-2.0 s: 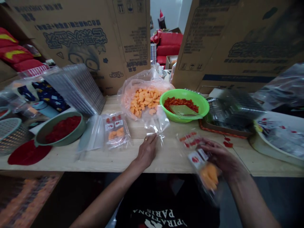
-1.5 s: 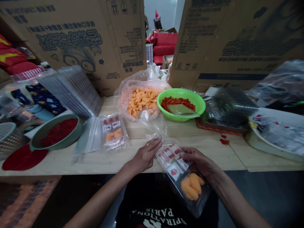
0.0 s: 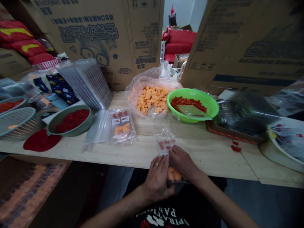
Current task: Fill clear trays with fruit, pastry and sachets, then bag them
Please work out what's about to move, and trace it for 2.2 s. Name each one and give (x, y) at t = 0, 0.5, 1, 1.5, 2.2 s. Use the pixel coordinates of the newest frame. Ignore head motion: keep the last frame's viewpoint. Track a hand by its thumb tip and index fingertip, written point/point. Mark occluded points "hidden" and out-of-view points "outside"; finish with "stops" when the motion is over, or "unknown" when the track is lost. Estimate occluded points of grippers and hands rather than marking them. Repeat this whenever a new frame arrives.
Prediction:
clear tray filled with fruit, pastry and sachets: (171, 161) (177, 149) (179, 142) (177, 141) (180, 144)
clear plastic packaging bag: (166, 141) (179, 141) (180, 139) (177, 142) (179, 147)
left hand: (172, 185)/(169, 158) (172, 169)/(173, 150) (170, 160)/(175, 150) (174, 159)/(173, 150) (174, 162)/(171, 151)
right hand: (172, 156)/(169, 157) (174, 165)/(167, 161) (179, 167)/(171, 163) (185, 159)/(182, 160) (183, 166)/(179, 170)

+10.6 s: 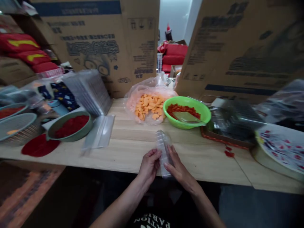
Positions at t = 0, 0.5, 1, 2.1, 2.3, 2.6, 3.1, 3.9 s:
small stack of clear trays: (164, 154) (157, 149) (169, 144) (177, 147) (171, 152) (171, 153) (170, 150) (196, 152)
clear compartment tray: hidden hidden (131, 143) (125, 140) stops
left hand: (163, 151)/(162, 153) (155, 148)/(155, 148) (124, 144)/(121, 147) (158, 149)/(154, 149) (167, 152)/(167, 154) (168, 153)/(167, 155) (163, 147)/(166, 148) (144, 143)/(141, 145)
right hand: (165, 164)/(167, 145) (159, 153)/(159, 139) (169, 148)/(171, 136) (176, 154)/(180, 138) (172, 159)/(174, 140) (174, 160)/(172, 141) (175, 157)/(173, 138) (197, 158)/(195, 144)

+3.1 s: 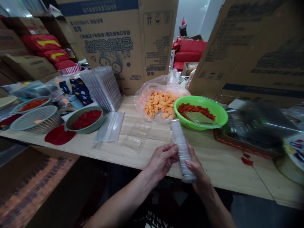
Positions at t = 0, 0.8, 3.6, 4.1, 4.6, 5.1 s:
small stack of clear trays: (182, 151) (210, 156) (211, 171) hidden hidden hidden
clear compartment tray: hidden (170, 149) hidden (192, 152) (192, 152) (202, 151)
clear compartment tray: hidden hidden hidden (121, 135) (125, 142) (132, 143)
left hand: (176, 147)/(177, 148) (154, 141)/(151, 143) (209, 160)/(204, 160) (113, 125)/(111, 130) (128, 139)/(126, 133) (147, 160)/(147, 149)
right hand: (188, 158)/(185, 139) (212, 162)/(209, 147) unknown

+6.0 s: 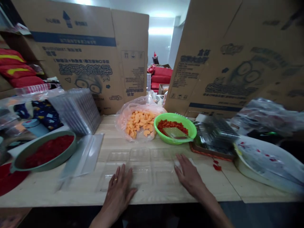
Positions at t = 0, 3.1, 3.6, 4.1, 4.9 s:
clear compartment tray: (184, 164) (170, 161) stops
left hand: (131, 186)/(131, 170) (44, 148)/(45, 146) (98, 150)/(98, 151) (101, 156)/(104, 155) (108, 159)/(111, 161)

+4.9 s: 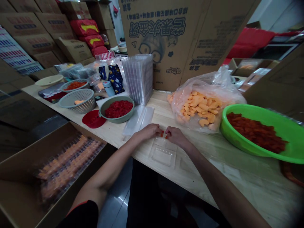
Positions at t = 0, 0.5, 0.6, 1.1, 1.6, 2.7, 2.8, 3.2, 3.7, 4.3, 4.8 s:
right hand: (169, 136)/(165, 134) (172, 134)/(169, 134) (176, 131)/(172, 131) (177, 137)/(171, 137) (180, 135)/(175, 135) (189, 141)/(184, 141) (189, 140)/(183, 139) (200, 139)/(194, 136) (203, 143)/(196, 138) (209, 138)/(203, 138) (197, 144)/(194, 143)

